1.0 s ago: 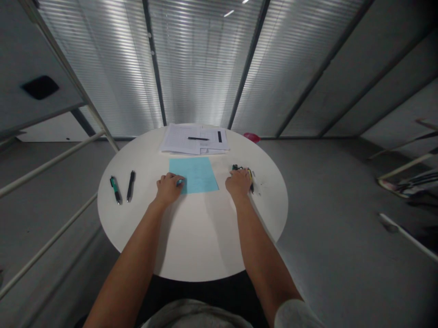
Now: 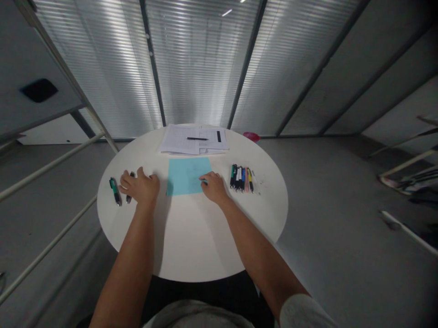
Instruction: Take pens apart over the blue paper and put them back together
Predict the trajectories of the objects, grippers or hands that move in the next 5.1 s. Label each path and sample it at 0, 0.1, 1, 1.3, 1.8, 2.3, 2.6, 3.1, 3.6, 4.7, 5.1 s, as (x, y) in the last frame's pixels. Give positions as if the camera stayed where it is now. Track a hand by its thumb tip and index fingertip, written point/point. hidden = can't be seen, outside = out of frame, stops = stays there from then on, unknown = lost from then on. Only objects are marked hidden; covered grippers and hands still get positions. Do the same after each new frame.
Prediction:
black pen: (130, 186) (130, 186) (168, 174) (192, 182) (192, 178) (197, 172) stops
silver pen tip cone: (128, 201) (128, 201) hidden hidden (180, 181) (182, 171) stops
left hand: (151, 176)/(142, 168) (150, 177)/(139, 171) (165, 177)/(169, 171) (189, 184)/(194, 181) (188, 180)/(189, 177) (183, 172)/(182, 171) stops
right hand: (205, 183)/(200, 180) (205, 183)/(200, 180) (204, 180)/(200, 175) (199, 174)/(197, 177) (202, 172)/(200, 175) (214, 165)/(209, 169) (213, 166)/(209, 170) (213, 166)/(210, 169) (213, 167)/(213, 168) (210, 168)/(213, 168) (212, 165)/(212, 168)

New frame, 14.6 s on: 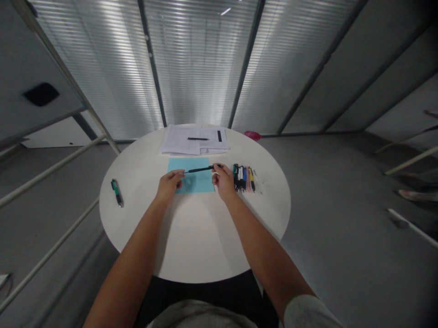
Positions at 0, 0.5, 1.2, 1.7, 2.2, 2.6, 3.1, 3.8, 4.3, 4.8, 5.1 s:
black pen: (202, 169) (208, 167) (209, 170) (211, 170) (214, 170) (217, 169) (208, 170) (205, 172) stops
thin ink refill: (186, 171) (187, 170) (182, 171) (182, 171) (182, 171) (182, 171) (184, 172) (193, 174) (200, 174) stops
silver pen tip cone: (183, 172) (179, 173) (172, 173) (172, 174) (172, 174) (172, 174) (175, 173) (182, 175) (181, 175) (186, 176) (184, 177)
left hand: (184, 173)/(184, 172) (181, 171)/(180, 173) (175, 172)/(175, 172) (175, 172)/(174, 173) (176, 172)/(175, 173) (176, 172)/(175, 173) (177, 172)/(177, 173) (184, 173)/(183, 174) (181, 174)/(182, 172) (186, 180)/(188, 172) (183, 180)/(183, 175)
right hand: (215, 165)/(215, 166) (221, 162)/(221, 165) (216, 165)/(215, 166) (218, 165)/(217, 165) (218, 165)/(218, 165) (223, 164)/(223, 164) (212, 176)/(209, 172) (203, 176)/(202, 176) (207, 178)/(205, 176) stops

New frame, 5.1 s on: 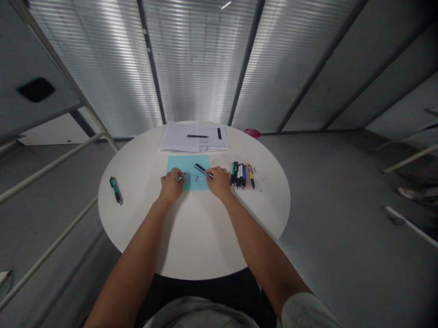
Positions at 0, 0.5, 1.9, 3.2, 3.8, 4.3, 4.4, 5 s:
black pen: (205, 170) (204, 170) (205, 170) (193, 173) (207, 162) (214, 164) (211, 168) (208, 170)
left hand: (184, 178)/(184, 173) (188, 178)/(186, 172) (165, 169)/(167, 166) (182, 170)/(180, 170) (175, 172)/(174, 167) stops
right hand: (209, 177)/(205, 173) (210, 176)/(206, 172) (217, 174)/(214, 166) (201, 174)/(194, 171) (213, 167)/(208, 162) (213, 168)/(214, 167) (213, 171)/(213, 172) (209, 172)/(211, 173)

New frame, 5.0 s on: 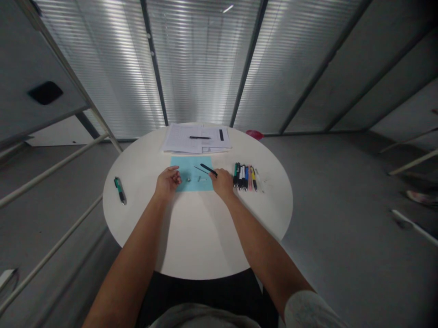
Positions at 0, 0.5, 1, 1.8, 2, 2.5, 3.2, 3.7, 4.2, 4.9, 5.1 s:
black pen: (209, 170) (201, 173) (203, 173) (202, 174) (205, 172) (202, 175) (199, 170) (198, 175) stops
thin ink refill: (203, 170) (188, 172) (176, 166) (176, 167) (175, 167) (173, 173) (184, 176) (173, 171) stops
left hand: (177, 172)/(177, 168) (189, 174)/(189, 177) (176, 166)/(176, 167) (176, 166)/(176, 168) (175, 166)/(174, 168) (176, 171)/(176, 170) (194, 175)/(191, 180) (182, 168)/(180, 170) (187, 171)/(184, 172) stops
right hand: (210, 173)/(212, 174) (199, 175)/(200, 177) (202, 173)/(203, 178) (201, 173)/(203, 178) (203, 173)/(205, 176) (203, 177)/(203, 178) (198, 175)/(198, 177) stops

